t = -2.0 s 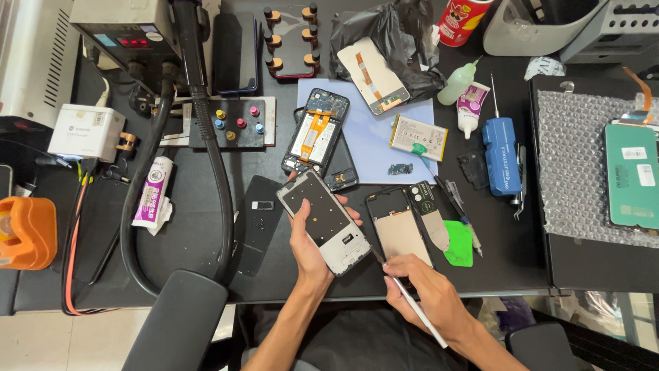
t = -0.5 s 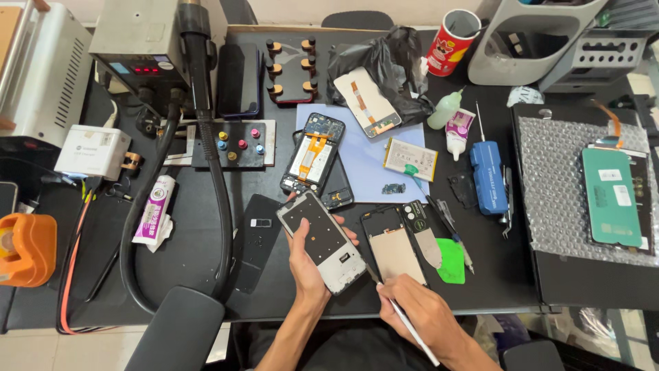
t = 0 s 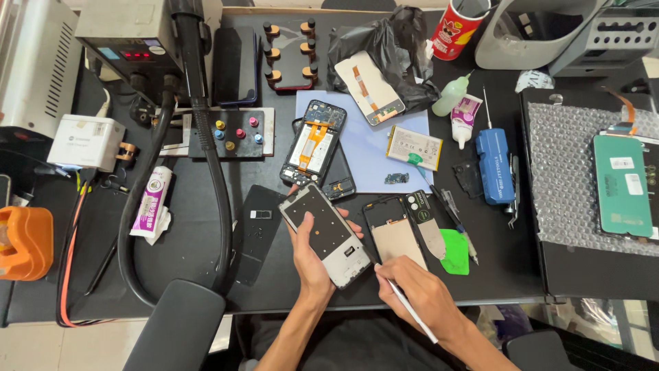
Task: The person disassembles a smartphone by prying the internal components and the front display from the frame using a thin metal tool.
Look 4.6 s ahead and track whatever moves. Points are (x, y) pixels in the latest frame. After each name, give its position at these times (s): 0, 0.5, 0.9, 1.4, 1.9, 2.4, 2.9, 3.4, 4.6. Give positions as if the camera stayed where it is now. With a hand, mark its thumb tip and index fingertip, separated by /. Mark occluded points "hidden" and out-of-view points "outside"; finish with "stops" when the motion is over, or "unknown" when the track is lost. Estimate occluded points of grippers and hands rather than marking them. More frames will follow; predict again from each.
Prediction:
silver and black phone midframe: (325, 236) (331, 240) (330, 239) (332, 241) (333, 245) (334, 247) (335, 246) (338, 250) (344, 261)
thin metal blade tool: (402, 298) (404, 302) (400, 296) (400, 304) (391, 287) (393, 289) (386, 275) (389, 274) (396, 286)
left hand: (307, 215)/(302, 186) (312, 217)/(304, 188) (313, 219)/(305, 190) (314, 220)/(304, 190) (319, 225)/(310, 196) (320, 227)/(313, 198) (325, 226)/(316, 197) (334, 217)/(322, 196) (342, 230)/(330, 209)
right hand: (383, 283)/(383, 270) (385, 283)/(385, 273) (383, 281)/(382, 270) (379, 279)/(381, 274) (375, 270)/(375, 261) (373, 270)/(372, 261) (370, 256)/(371, 249) (369, 254)/(370, 244) (374, 263)/(374, 254)

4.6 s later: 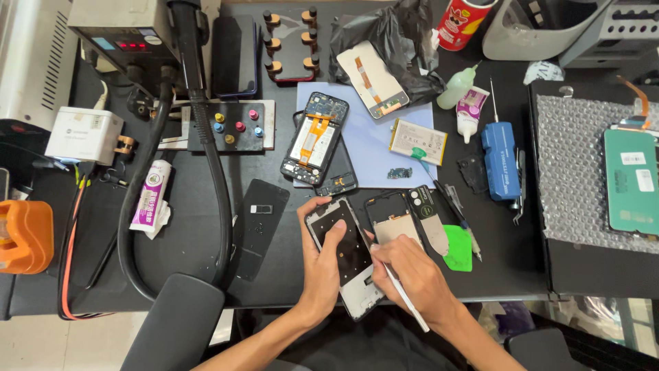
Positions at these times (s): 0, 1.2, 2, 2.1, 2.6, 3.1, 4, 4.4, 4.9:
silver and black phone midframe: (345, 258) (342, 251) (340, 256) (338, 251) (316, 226) (304, 223) stops
thin metal blade tool: (397, 284) (406, 271) (405, 308) (408, 311) (409, 317) (400, 307) (395, 300) stops
left hand: (343, 226)/(331, 204) (326, 214)/(320, 198) (337, 219)/(333, 206) (331, 213)/(328, 197) (297, 186)/(331, 190) (289, 190)/(292, 179) (286, 183)/(295, 178) (287, 183)/(303, 183) (288, 181)/(304, 180)
right hand: (376, 260)/(376, 251) (382, 249)/(379, 236) (379, 277)/(387, 271) (385, 280)/(393, 275) (392, 289)/(401, 290) (380, 281)/(387, 274) (377, 279)/(377, 270) stops

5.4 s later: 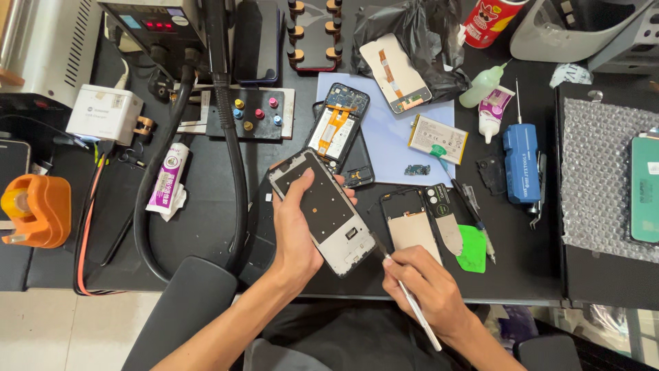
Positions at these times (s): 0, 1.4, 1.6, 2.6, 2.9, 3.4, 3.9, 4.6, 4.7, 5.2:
silver and black phone midframe: (322, 212) (352, 249) (359, 257) (367, 266) (369, 269) (365, 280) (349, 250) (334, 233) stops
thin metal blade tool: (408, 294) (410, 288) (409, 284) (412, 282) (414, 277) (434, 269) (430, 268) (402, 271) (404, 273) (430, 269)
left hand: (310, 172)/(320, 170) (350, 207)/(346, 199) (355, 213)/(350, 203) (366, 228)/(360, 218) (369, 231)/(363, 222) (372, 236)/(377, 232) (346, 208)/(354, 206) (325, 190)/(338, 189) (325, 191)/(338, 190) (322, 186)/(334, 187)
right hand: (387, 270)/(389, 261) (387, 264)/(389, 254) (389, 259)/(391, 251) (393, 257)/(395, 247) (395, 254)/(398, 240) (410, 253)/(409, 243) (404, 245)/(409, 234) (380, 251)/(380, 240) (382, 257)/(379, 239) (412, 243)/(411, 236)

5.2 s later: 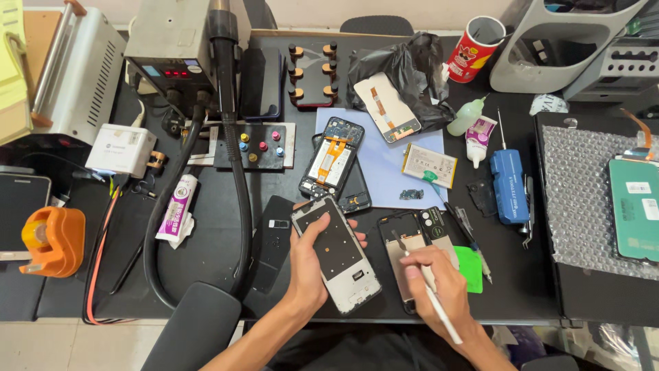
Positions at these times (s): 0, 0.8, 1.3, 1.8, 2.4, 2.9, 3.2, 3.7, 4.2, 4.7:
silver and black phone midframe: (337, 255) (344, 261) (345, 264) (350, 273) (351, 274) (362, 285) stops
thin metal blade tool: (429, 292) (399, 309) (401, 313) (398, 302) (399, 310) (431, 306) (432, 312) (429, 312) (426, 314) (425, 320)
left hand: (326, 213)/(337, 215) (338, 226)/(336, 218) (338, 229)/(338, 222) (345, 236)/(349, 232) (347, 237)/(345, 231) (352, 255)/(375, 248) (348, 269)/(370, 239) (373, 253)/(381, 247) (369, 244)/(376, 245) (352, 231)/(369, 238)
right hand: (411, 267)/(409, 259) (381, 291)/(383, 282) (381, 293)/(384, 285) (380, 287)/(382, 278) (381, 291)/(382, 280) (418, 285)/(428, 277) (417, 289)/(425, 281) (411, 288)/(422, 281) (409, 289)/(418, 282) (408, 296)/(417, 289)

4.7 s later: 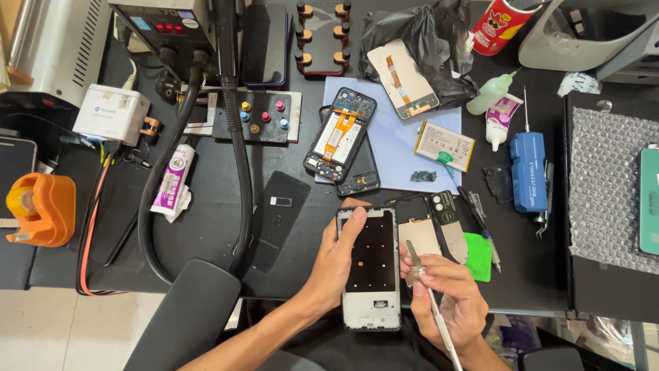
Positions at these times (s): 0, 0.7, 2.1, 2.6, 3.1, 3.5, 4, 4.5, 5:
silver and black phone midframe: (370, 269) (365, 262) (365, 263) (365, 261) (367, 259) (375, 268) (359, 256) (383, 244) (365, 255)
thin metal blade tool: (433, 306) (423, 304) (413, 291) (412, 292) (413, 292) (412, 269) (421, 296) (426, 279) (399, 303)
left hand: (359, 210)/(378, 217) (345, 213)/(367, 216) (342, 215)/(358, 215) (345, 216)/(360, 218) (345, 214)/(359, 213) (353, 219)/(366, 219) (340, 210)/(345, 207) (353, 214)/(350, 197) (335, 245)/(359, 217)
right hand: (416, 280)/(427, 274) (405, 277)/(412, 273) (393, 267)/(398, 261) (393, 264)/(396, 261) (392, 266)/(398, 261) (394, 248)/(399, 241) (387, 283)/(400, 276) (397, 268)/(417, 274) (385, 299)/(393, 300)

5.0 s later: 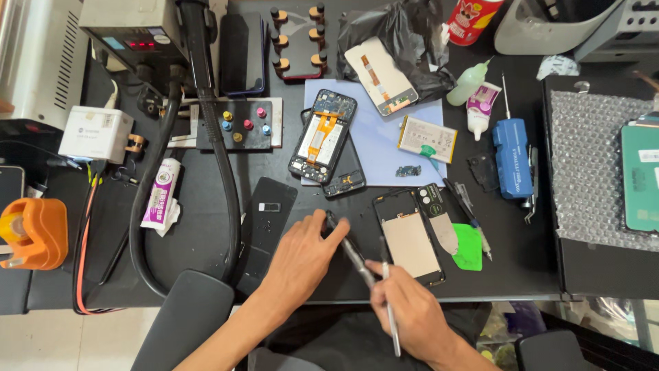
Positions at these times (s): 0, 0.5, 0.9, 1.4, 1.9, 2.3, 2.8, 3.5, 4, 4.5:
silver and black phone midframe: (353, 254) (345, 263) (347, 254) (351, 253) (349, 253) (349, 252) (350, 251) (349, 240) (344, 233) (345, 235)
thin metal blade tool: (390, 299) (405, 279) (406, 275) (405, 279) (417, 301) (425, 324) (427, 322) (427, 301) (420, 285) (421, 284)
left hand: (324, 246)/(344, 217) (308, 251)/(324, 217) (314, 246)/(323, 210) (312, 242)/(322, 209) (319, 244)/(328, 211) (313, 244)/(329, 210) (313, 244)/(330, 209) (309, 236)/(325, 200) (305, 229)/(322, 194) (304, 228)/(320, 194)
right hand: (376, 296)/(383, 296) (390, 270)/(389, 253) (388, 266)/(393, 256) (393, 276)/(392, 261) (405, 296)/(403, 282) (406, 313)/(409, 301) (406, 308)/(410, 298) (409, 293)/(410, 282) (402, 277)/(403, 267) (399, 277)/(402, 265)

